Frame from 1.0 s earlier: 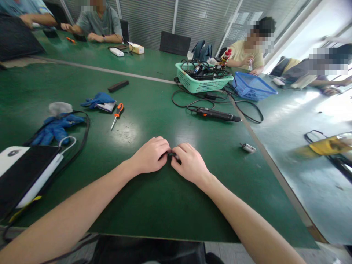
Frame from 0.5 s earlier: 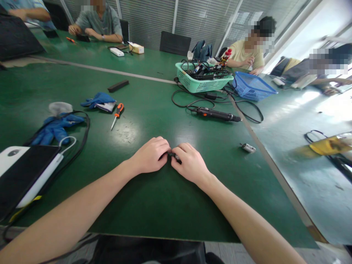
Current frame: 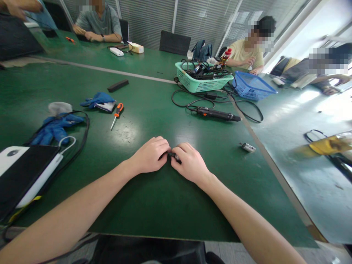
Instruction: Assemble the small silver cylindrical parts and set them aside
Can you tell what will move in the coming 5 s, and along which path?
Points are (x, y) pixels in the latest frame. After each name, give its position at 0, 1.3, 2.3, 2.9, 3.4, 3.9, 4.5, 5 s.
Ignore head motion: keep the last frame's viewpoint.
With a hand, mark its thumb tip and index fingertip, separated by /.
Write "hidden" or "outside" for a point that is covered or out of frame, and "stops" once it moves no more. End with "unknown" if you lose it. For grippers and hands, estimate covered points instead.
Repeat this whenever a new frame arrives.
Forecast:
small silver cylindrical part: (248, 147) (248, 147) (248, 147) (248, 147) hidden hidden (176, 146) (175, 146)
black and silver cylindrical part: (175, 156) (175, 157) (174, 157) (205, 142) (238, 138) (218, 137) (177, 155) (176, 154)
left hand: (167, 154)/(169, 155) (167, 155)/(170, 154) (167, 155)/(170, 155) (166, 155)/(171, 154) (166, 155)/(171, 154) (166, 155)/(171, 154) (166, 153)/(172, 148) (173, 158)/(174, 151)
right hand: (173, 156)/(172, 156) (172, 157)/(171, 157) (172, 158)/(170, 158) (203, 144)/(202, 144) (233, 139)/(235, 136) (214, 140)/(217, 134) (179, 160)/(170, 142) (180, 155)/(171, 146)

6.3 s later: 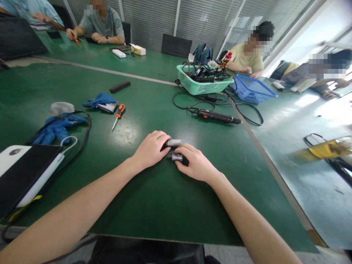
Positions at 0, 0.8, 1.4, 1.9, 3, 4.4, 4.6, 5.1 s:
left hand: (169, 148)/(171, 142) (165, 152)/(166, 149) (168, 159)/(168, 159) (169, 158)/(168, 158) stops

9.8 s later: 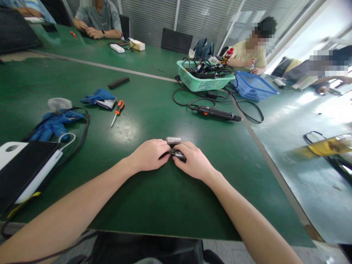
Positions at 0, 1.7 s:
black and silver cylindrical part: (179, 155) (237, 143)
right hand: (176, 157)/(173, 152) (236, 145)/(230, 143)

